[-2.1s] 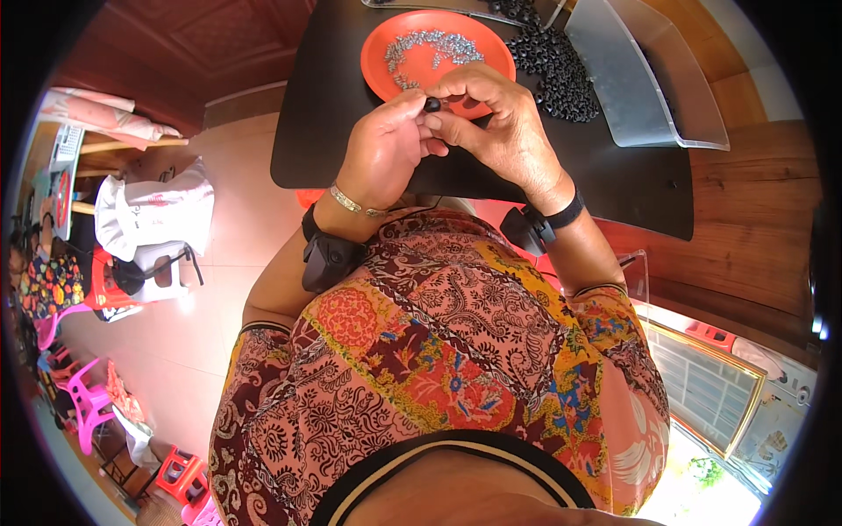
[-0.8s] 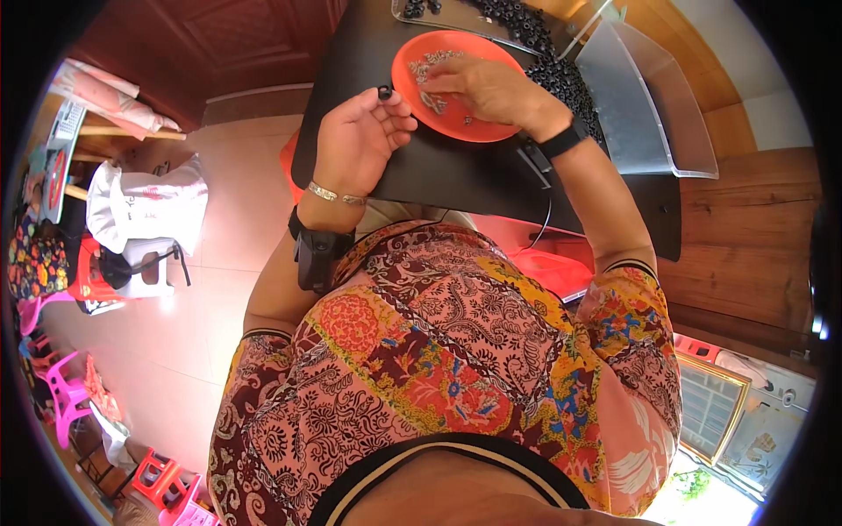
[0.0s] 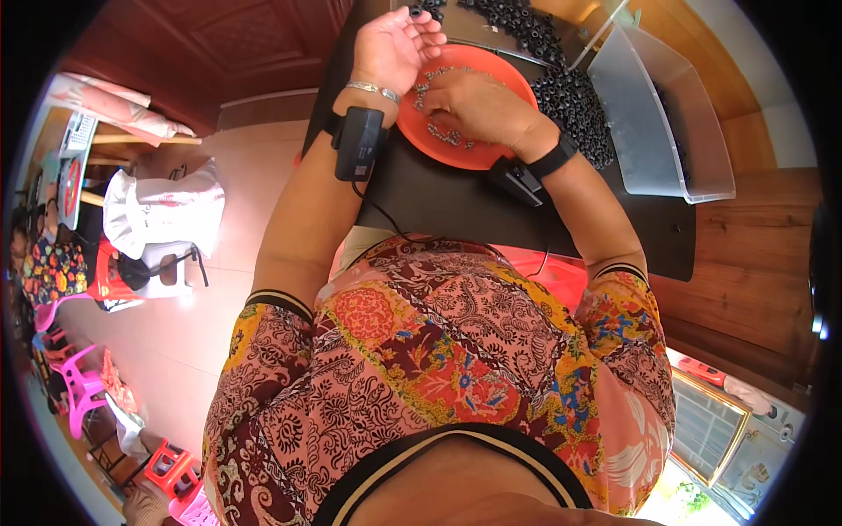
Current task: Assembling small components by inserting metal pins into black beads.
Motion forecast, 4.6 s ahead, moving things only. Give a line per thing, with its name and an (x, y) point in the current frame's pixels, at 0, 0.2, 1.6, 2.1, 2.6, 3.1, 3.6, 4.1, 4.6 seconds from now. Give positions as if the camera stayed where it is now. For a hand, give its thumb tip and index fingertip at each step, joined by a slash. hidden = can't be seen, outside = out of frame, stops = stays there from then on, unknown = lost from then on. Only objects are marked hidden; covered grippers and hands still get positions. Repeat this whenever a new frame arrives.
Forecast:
black plastic bead: (416, 11) (422, 21) (440, 43) (416, 31) (416, 34) (434, 40) (479, 61) (486, 68) (493, 77)
small black ring cap: hidden hidden hidden hidden hidden hidden (513, 52) (507, 62) (500, 71)
left hand: (400, 9)/(420, 19) (407, 20)/(427, 32) (427, 41)/(447, 45) (403, 28)/(419, 38) (403, 31)/(419, 40) (421, 35)/(437, 47) (463, 53)/(479, 70) (470, 61)/(487, 77) (478, 69)/(494, 85)
right hand: (440, 116)/(434, 111) (440, 119)/(437, 114) (487, 43)/(485, 25) (510, 79)/(514, 60) (510, 66)/(508, 57) (497, 57)/(495, 52) (524, 55)/(507, 43) (516, 67)/(508, 45) (511, 76)/(502, 55)

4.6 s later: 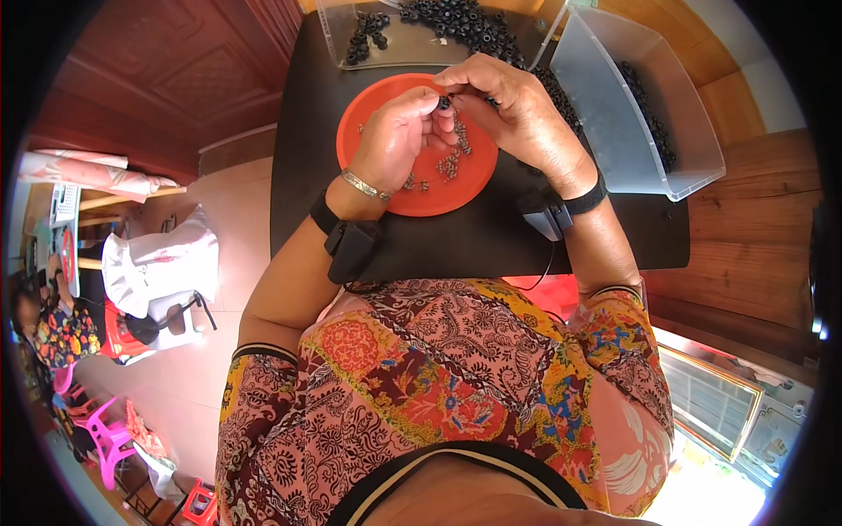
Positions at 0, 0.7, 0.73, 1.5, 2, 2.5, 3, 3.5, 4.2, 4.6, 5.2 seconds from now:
black plastic bead: (443, 103) (439, 100) (439, 100) (425, 89) (432, 96) stops
left hand: (428, 95)/(448, 109) (422, 94)/(442, 110) (422, 94)/(443, 111) (406, 83)/(428, 100) (416, 91)/(439, 101) (415, 90)/(441, 94) (415, 88)/(445, 89) (414, 89)/(440, 92) (419, 91)/(439, 106) stops
right hand: (462, 98)/(447, 78) (452, 101)/(443, 88) (452, 101)/(443, 89) (446, 96)/(439, 90) (444, 93)/(441, 88) (433, 109)/(429, 81) (433, 109)/(430, 81) (439, 106)/(435, 81) (449, 89)/(433, 86) (446, 95)/(436, 85) (447, 94)/(438, 82)

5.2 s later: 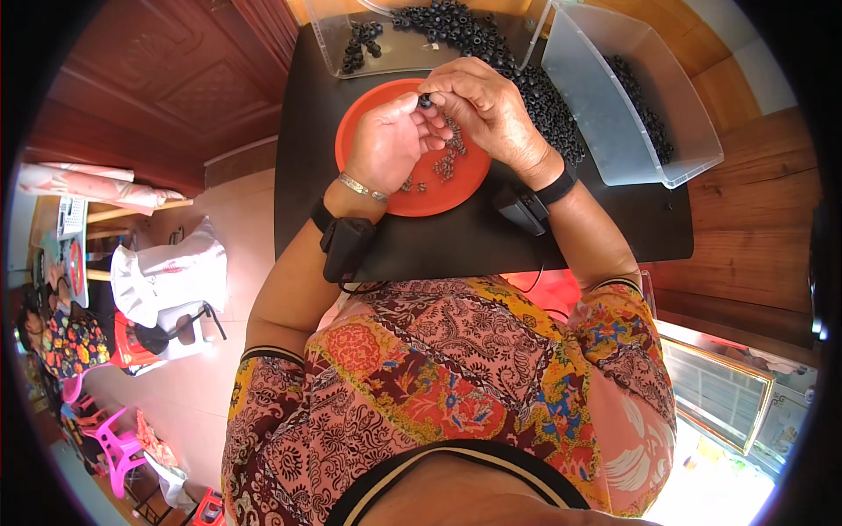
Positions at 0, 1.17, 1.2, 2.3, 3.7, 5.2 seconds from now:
left hand: (408, 93)/(430, 109) (407, 91)/(431, 106) (407, 91)/(431, 106) (412, 92)/(431, 96) (388, 89)/(407, 93) (411, 89)/(434, 91)
right hand: (439, 97)/(429, 85) (436, 95)/(427, 83) (435, 97)/(426, 85) (432, 110)/(433, 84) (532, 36)/(531, 26) (436, 104)/(429, 69)

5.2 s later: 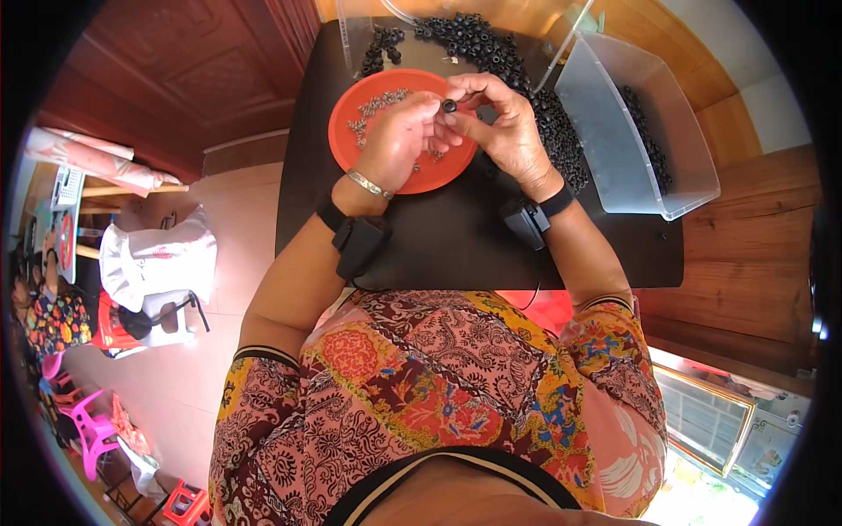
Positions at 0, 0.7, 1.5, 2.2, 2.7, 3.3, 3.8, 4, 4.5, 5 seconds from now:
black plastic bead: (449, 107) (447, 109) (448, 108) (403, 84) (406, 85) (438, 102) (444, 111) (438, 101) (430, 101) (429, 100)
left hand: (430, 100)/(451, 105) (431, 104)/(450, 108) (430, 105)/(450, 108) (391, 81)/(413, 90) (393, 82)/(415, 91) (424, 101)/(447, 108) (434, 106)/(448, 111) (424, 100)/(441, 107) (418, 96)/(438, 108) (418, 97)/(438, 108)
right hand: (452, 118)/(450, 83) (451, 121)/(446, 102) (451, 120)/(451, 102) (441, 158)/(436, 152) (436, 148)/(434, 142) (445, 99)/(439, 95) (449, 105)/(442, 99) (485, 82)/(477, 75) (486, 95)/(481, 83) (483, 105)/(481, 97)

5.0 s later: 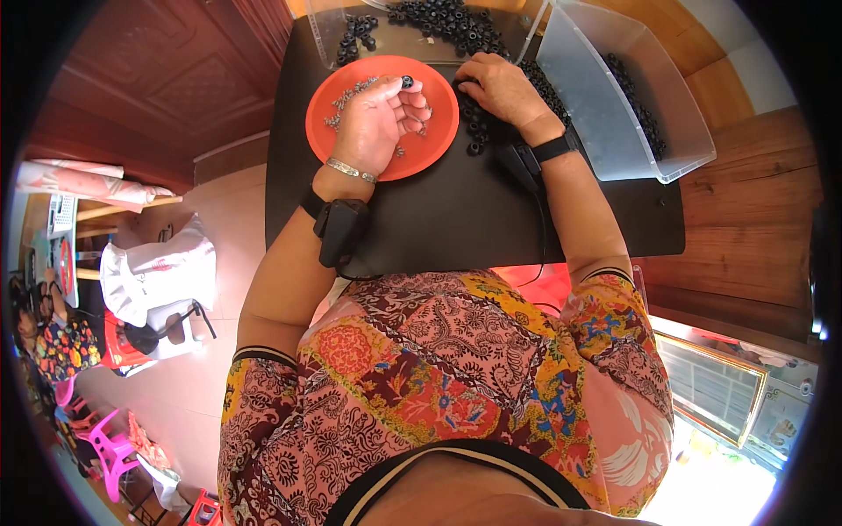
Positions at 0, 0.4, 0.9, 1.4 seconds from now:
small black ring cap: hidden (455, 62) (429, 75) (433, 75)
right hand: (465, 83)/(462, 75) (459, 66)/(451, 59) (438, 75)/(429, 65) (441, 74)/(435, 61)

